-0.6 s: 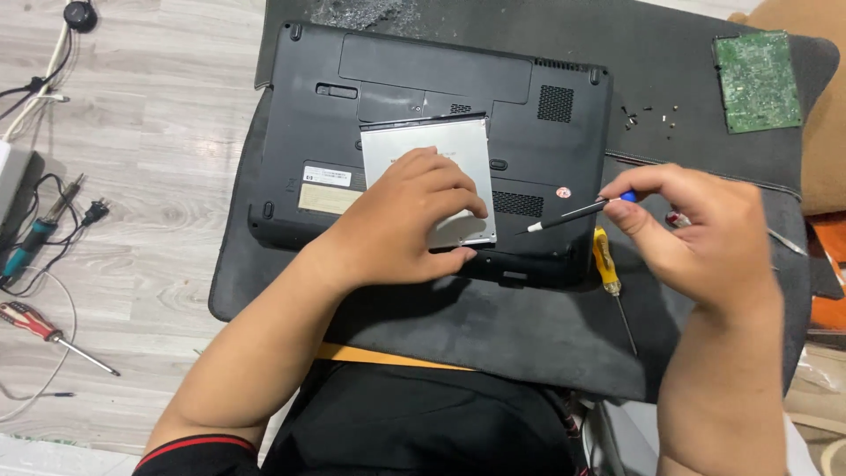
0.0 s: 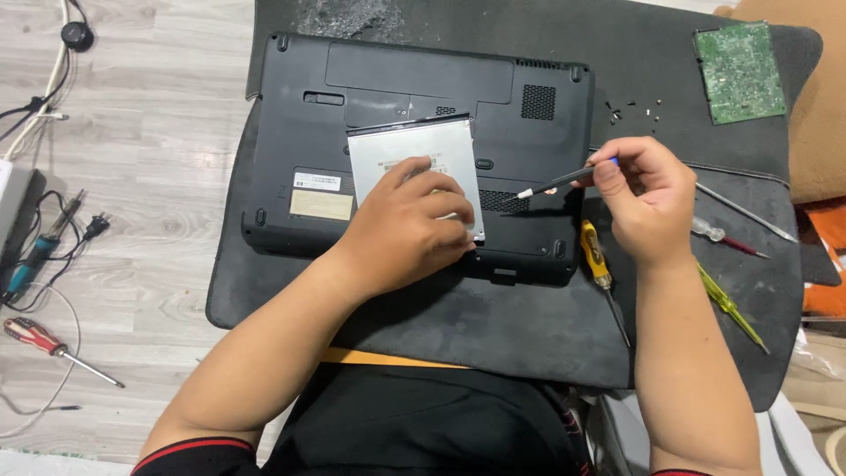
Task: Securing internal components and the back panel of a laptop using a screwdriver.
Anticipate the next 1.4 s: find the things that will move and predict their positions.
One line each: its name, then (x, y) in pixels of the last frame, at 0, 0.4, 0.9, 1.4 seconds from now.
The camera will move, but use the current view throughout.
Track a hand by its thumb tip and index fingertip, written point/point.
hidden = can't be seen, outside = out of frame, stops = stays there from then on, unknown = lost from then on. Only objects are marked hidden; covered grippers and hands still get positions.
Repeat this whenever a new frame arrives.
black precision screwdriver with blue cap: (562, 180) (562, 185) (553, 194) (557, 200)
left hand: (474, 238)/(458, 243) (488, 237)/(478, 237) (484, 235)/(476, 223) (476, 253)/(480, 216)
right hand: (597, 160)/(596, 162) (597, 167)/(597, 168) (583, 175)/(581, 175) (614, 163)/(603, 168)

